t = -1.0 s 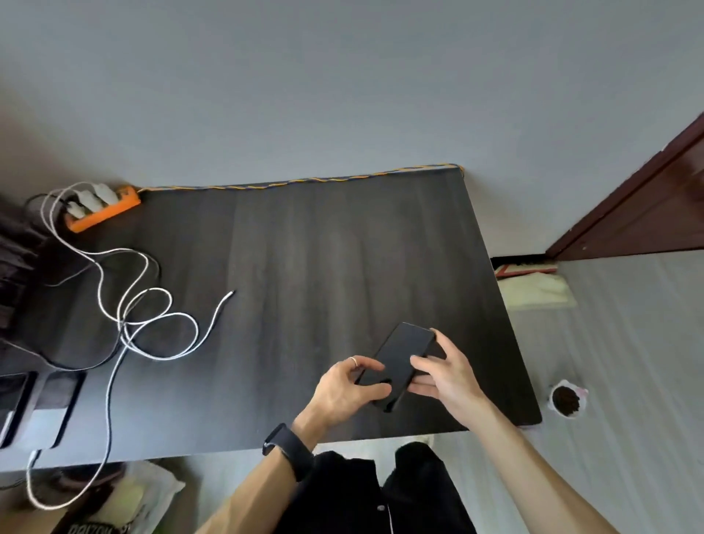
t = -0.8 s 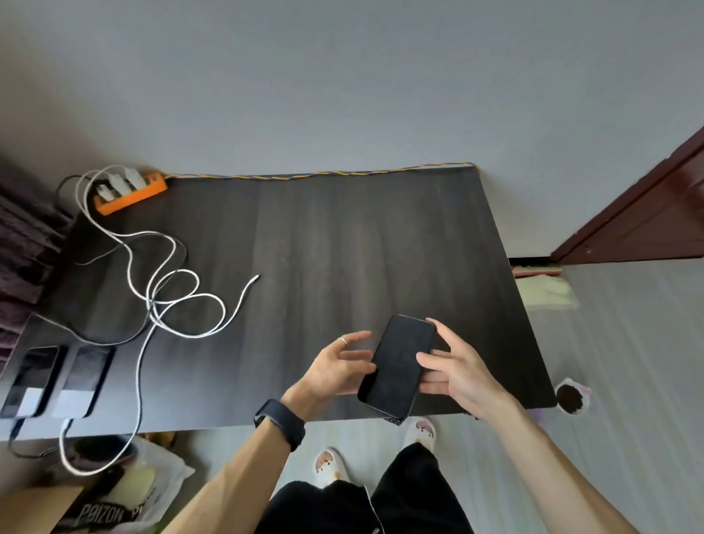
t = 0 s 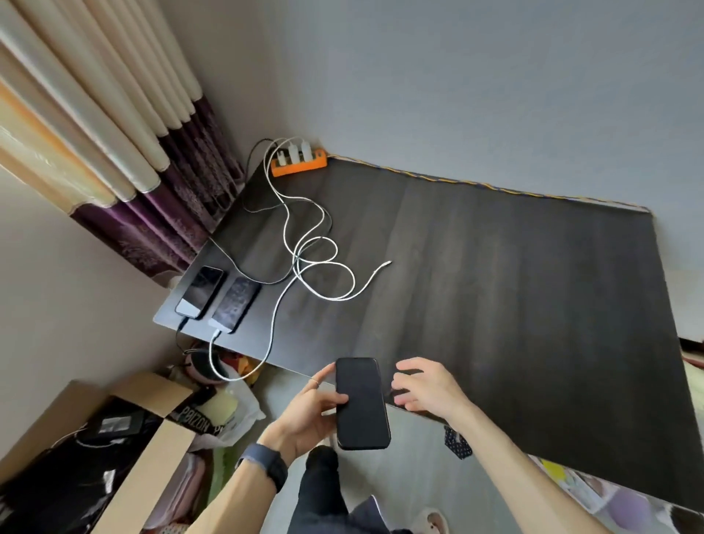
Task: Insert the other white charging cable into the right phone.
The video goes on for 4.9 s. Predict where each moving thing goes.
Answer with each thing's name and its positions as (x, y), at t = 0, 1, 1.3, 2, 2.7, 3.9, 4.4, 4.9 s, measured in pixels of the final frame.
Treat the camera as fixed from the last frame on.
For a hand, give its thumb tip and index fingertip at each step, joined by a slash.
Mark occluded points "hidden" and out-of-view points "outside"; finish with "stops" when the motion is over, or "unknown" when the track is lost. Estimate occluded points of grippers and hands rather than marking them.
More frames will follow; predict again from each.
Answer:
black smartphone: (362, 403) (258, 268) (290, 251) (285, 272) (287, 266) (301, 273) (301, 298) (285, 333)
white charging cable: (322, 262) (305, 254) (309, 218) (307, 246) (294, 238) (297, 233) (311, 254) (319, 261)
left hand: (345, 407)/(345, 369) (248, 273)/(253, 253) (278, 254)/(282, 234) (276, 280)/(279, 267) (276, 274)/(286, 260) (291, 284)/(285, 266) (290, 309)/(286, 285) (270, 336)/(284, 307)
right hand: (397, 380)/(396, 370) (388, 244)/(388, 242) (435, 214)/(438, 204) (329, 291)/(326, 294) (310, 289)/(307, 296) (326, 294)/(324, 311) (345, 316)/(342, 331) (318, 351)/(319, 353)

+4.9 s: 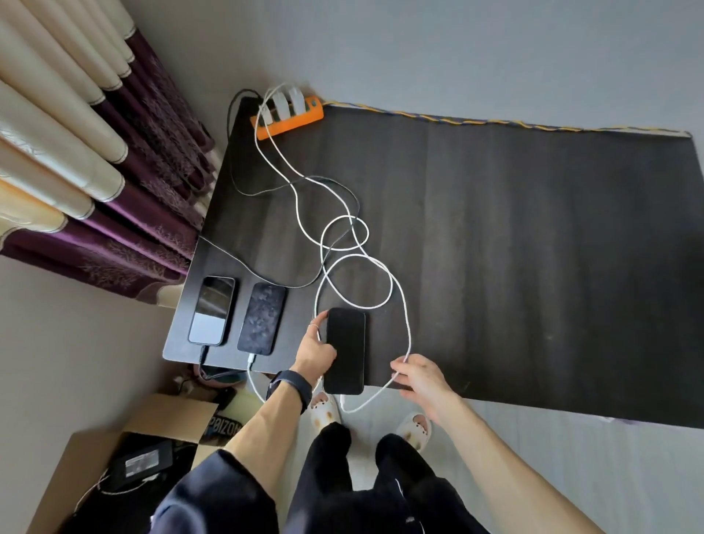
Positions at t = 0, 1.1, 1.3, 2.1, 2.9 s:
black smartphone: (345, 350) (315, 334) (315, 334) (312, 332) (309, 325)
white charging cable: (364, 255) (350, 251) stops
dark blue smudged smartphone: (262, 318) (264, 315) (269, 316) (277, 315) (275, 316)
left hand: (328, 357)/(332, 316) (280, 336)/(277, 308) (264, 344)/(251, 313) (275, 340)/(260, 310) (278, 340)/(258, 310)
right hand: (394, 366)/(392, 366) (335, 352)/(349, 339) (344, 367)/(380, 339) (310, 367)/(333, 352) (311, 365)/(326, 370)

